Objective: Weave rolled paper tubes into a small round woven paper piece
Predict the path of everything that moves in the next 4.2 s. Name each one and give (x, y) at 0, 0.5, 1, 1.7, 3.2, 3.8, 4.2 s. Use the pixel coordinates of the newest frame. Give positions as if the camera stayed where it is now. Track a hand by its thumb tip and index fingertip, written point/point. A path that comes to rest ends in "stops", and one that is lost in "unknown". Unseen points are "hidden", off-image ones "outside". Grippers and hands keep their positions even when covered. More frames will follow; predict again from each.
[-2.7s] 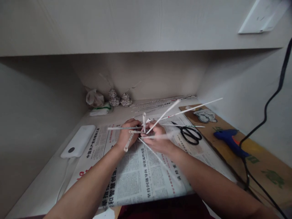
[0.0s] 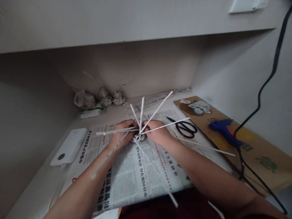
left hand: (135, 128)/(138, 129) (133, 129)/(136, 125) (132, 129)/(136, 129) (133, 127)/(137, 129) (136, 129)/(139, 131) (136, 130)/(139, 129) (138, 129)/(135, 120)
right hand: (145, 128)/(142, 129) (145, 129)/(140, 129) (144, 130)/(142, 131) (150, 129)/(147, 130) (148, 130)/(143, 130) (146, 131)/(141, 129) (140, 133)/(137, 129)

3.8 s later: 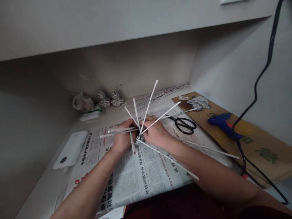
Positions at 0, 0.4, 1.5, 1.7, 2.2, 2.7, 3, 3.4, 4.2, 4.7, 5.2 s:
left hand: (135, 130)/(138, 129) (137, 128)/(134, 120) (136, 127)/(140, 125) (137, 127)/(141, 124) (137, 126)/(141, 125) (139, 125)/(143, 124) (138, 126)/(140, 124) (138, 128)/(139, 129) (137, 129)/(139, 130) (137, 129)/(139, 126) (137, 128)/(138, 130)
right hand: (145, 129)/(140, 129) (139, 132)/(135, 128) (142, 127)/(143, 124) (142, 123)/(144, 120) (142, 114)/(147, 112) (143, 112)/(148, 115) (142, 121)/(147, 118) (142, 122)/(143, 122) (146, 127)/(145, 131) (145, 126)/(144, 126) unknown

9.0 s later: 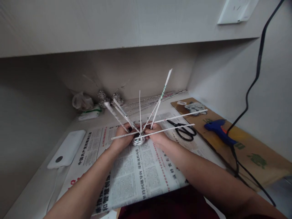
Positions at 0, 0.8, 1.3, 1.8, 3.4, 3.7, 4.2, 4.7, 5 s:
right hand: (140, 128)/(142, 128) (146, 119)/(149, 123) (141, 130)/(140, 130) (136, 140)/(136, 131) (144, 120)/(144, 118) (143, 126)/(145, 122) (143, 127)/(145, 126) stops

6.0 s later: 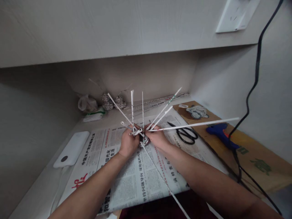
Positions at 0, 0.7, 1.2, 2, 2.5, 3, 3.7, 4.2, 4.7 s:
right hand: (143, 130)/(145, 129) (144, 132)/(144, 129) (142, 132)/(143, 130) (144, 132)/(143, 129) (143, 131)/(143, 130) (144, 125)/(145, 127) (143, 131)/(143, 130) (142, 131)/(142, 130) (144, 128)/(143, 126)

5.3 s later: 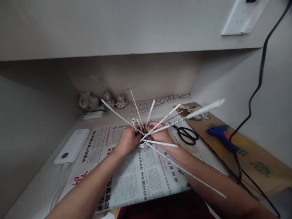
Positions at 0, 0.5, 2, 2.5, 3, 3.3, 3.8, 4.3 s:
left hand: (140, 133)/(143, 132) (143, 133)/(146, 132) (140, 133)/(142, 133) (140, 133)/(143, 133) (140, 133)/(142, 132) (140, 131)/(141, 128) (141, 131)/(143, 125) (142, 131)/(143, 130)
right hand: (144, 127)/(144, 128) (143, 129)/(143, 128) (146, 129)/(150, 127) (145, 128)/(147, 128) (146, 128)/(149, 129) (144, 130)/(146, 132) (144, 129)/(148, 127) (149, 123)/(151, 124)

